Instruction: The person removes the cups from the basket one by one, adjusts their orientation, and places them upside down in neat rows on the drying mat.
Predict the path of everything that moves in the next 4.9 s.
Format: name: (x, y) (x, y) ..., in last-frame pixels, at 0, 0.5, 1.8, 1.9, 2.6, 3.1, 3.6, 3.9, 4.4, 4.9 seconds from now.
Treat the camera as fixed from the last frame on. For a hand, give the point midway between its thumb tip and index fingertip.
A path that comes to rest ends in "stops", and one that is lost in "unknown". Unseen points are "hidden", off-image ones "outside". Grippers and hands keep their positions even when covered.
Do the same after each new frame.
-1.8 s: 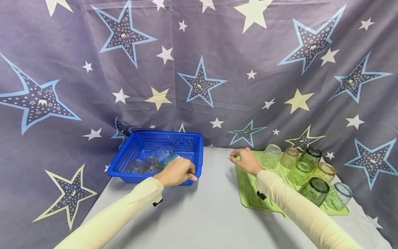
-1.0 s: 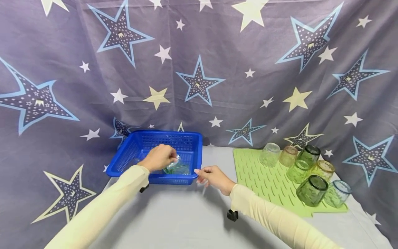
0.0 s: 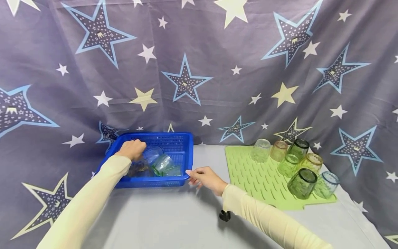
clear blue-tinted cup: (153, 154) (152, 154) (151, 149) (152, 149) (160, 147) (172, 151) (179, 154) (182, 157) (186, 160) (193, 157)
left hand: (137, 155) (138, 149) (138, 143) (138, 143) (144, 144) (155, 150) (163, 155) (166, 157) (169, 159) (172, 161)
right hand: (182, 175) (182, 175) (182, 175) (182, 175) (182, 176) (183, 175) (183, 174) (187, 170) (190, 159) (198, 156)

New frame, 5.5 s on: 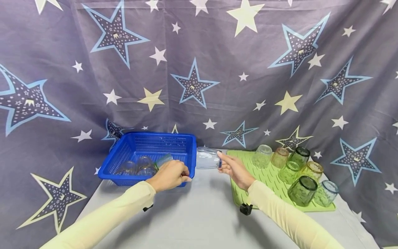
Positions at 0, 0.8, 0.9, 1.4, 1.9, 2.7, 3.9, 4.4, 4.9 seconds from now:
clear blue-tinted cup: (209, 158) (226, 165) (230, 167) (246, 171) (259, 172) (271, 171) stops
right hand: (213, 155) (229, 156) (231, 157) (244, 159) (255, 160) (265, 160) (262, 160) (255, 154) (229, 163)

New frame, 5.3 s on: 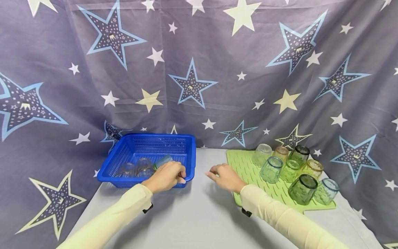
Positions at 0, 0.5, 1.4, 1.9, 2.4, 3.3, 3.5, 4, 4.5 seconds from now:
clear amber-yellow cup: (146, 167) (146, 167) (146, 167) (144, 166) (141, 167) (150, 157) (155, 157) (166, 160) (174, 163)
left hand: (181, 179) (181, 179) (139, 165) (132, 160) (127, 159) (134, 153) (138, 154) (150, 159) (158, 163)
right hand: (203, 173) (186, 175) stops

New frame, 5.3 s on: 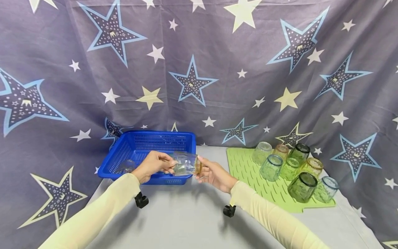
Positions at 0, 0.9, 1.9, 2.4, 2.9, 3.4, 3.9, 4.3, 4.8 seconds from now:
clear amber-yellow cup: (187, 164) (207, 160) (233, 180) (251, 185) (265, 186) (278, 186) stops
left hand: (171, 162) (185, 175) stops
right hand: (192, 161) (212, 157) (235, 167) (248, 172) (260, 174) (271, 175) (273, 175) (271, 172) (262, 166)

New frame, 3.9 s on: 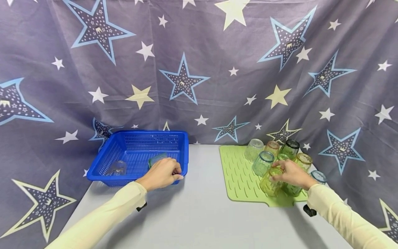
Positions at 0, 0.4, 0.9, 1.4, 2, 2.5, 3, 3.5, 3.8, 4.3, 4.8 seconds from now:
left hand: (177, 176) (177, 176) (176, 175) (175, 175) (173, 176) (173, 176) (156, 169) (123, 169) (114, 166) (109, 162) (106, 161)
right hand: (264, 172) (263, 169) (254, 163) (226, 167) (192, 174) (177, 174) stops

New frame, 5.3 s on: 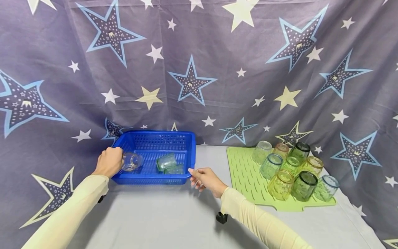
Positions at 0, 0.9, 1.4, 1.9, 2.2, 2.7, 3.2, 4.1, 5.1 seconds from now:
clear pale brown cup: (131, 163) (152, 155) (166, 158) (176, 161) (181, 162) (187, 164) (193, 165) (235, 156) (243, 153)
left hand: (118, 157) (139, 154) (153, 157) (162, 161) (168, 161) (174, 163) (177, 165) (185, 176) (184, 176)
right hand: (185, 174) (185, 175) (185, 175) (185, 174) (187, 172) (192, 160) (195, 159) (230, 148) (239, 146)

